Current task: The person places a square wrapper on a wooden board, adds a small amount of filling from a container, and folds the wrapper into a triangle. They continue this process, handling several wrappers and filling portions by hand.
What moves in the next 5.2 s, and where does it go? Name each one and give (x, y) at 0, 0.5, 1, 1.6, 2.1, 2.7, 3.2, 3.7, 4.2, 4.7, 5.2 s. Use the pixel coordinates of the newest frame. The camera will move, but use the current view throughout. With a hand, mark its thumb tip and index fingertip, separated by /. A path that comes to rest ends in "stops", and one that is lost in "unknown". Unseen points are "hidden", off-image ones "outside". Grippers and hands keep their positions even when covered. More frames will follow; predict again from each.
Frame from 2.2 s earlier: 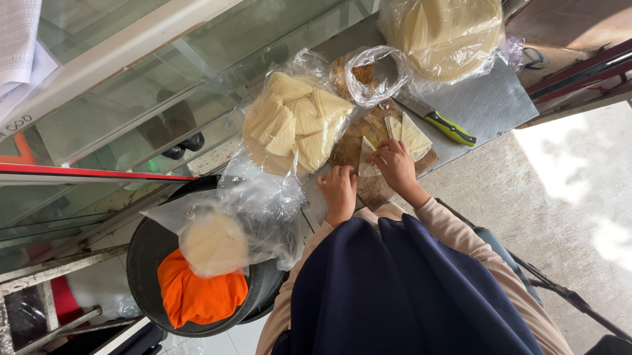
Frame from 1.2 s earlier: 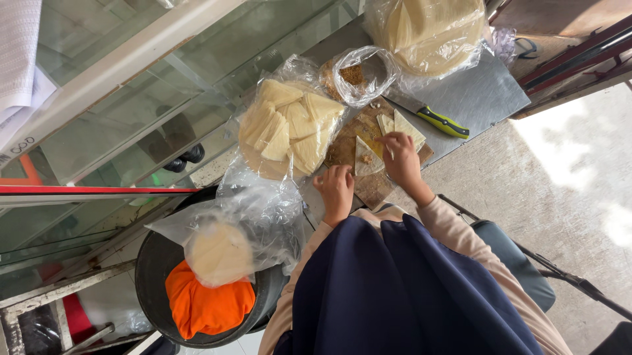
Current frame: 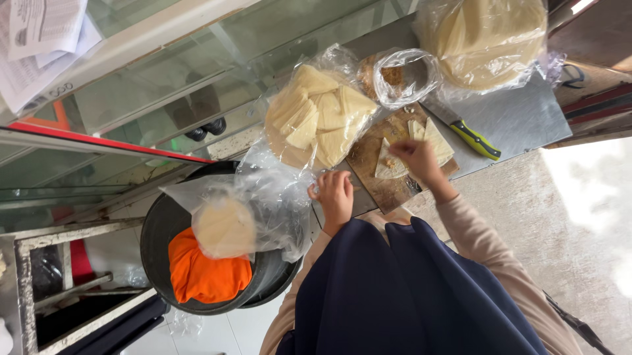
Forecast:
left hand: (347, 178)/(347, 172) (378, 180)/(375, 173) (377, 176)/(376, 175) (380, 177)/(375, 173) (378, 177)/(377, 168) (388, 175)/(388, 165) (386, 179)/(389, 171) (388, 173)/(385, 170) (384, 174)/(383, 169) (385, 174)/(384, 170) (382, 170)/(385, 164)
right hand: (391, 151)/(392, 147) (391, 163)/(393, 161) (399, 176)/(408, 161) (401, 174)/(404, 163) (401, 170)/(406, 162) (395, 180)/(394, 167) (400, 182)/(396, 170) (399, 175)/(397, 170) (393, 169)/(397, 164) (395, 174)/(395, 168) (393, 166)/(395, 160)

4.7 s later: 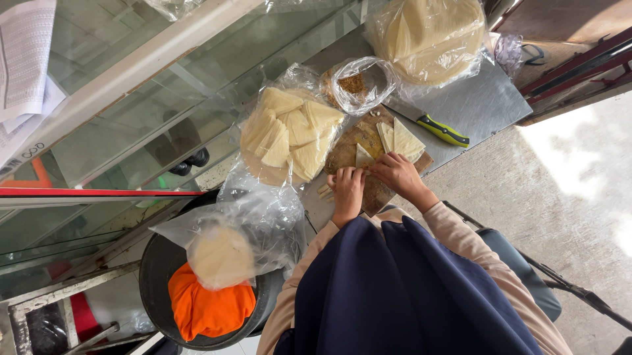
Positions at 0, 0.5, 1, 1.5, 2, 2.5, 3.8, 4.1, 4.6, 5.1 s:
right hand: (374, 175)/(373, 169) (371, 168)/(371, 161) (375, 168)/(374, 163) (372, 171)/(372, 163) (373, 166)/(372, 162) (371, 168)/(372, 160) (370, 164)/(369, 160) (370, 163)/(369, 160) stops

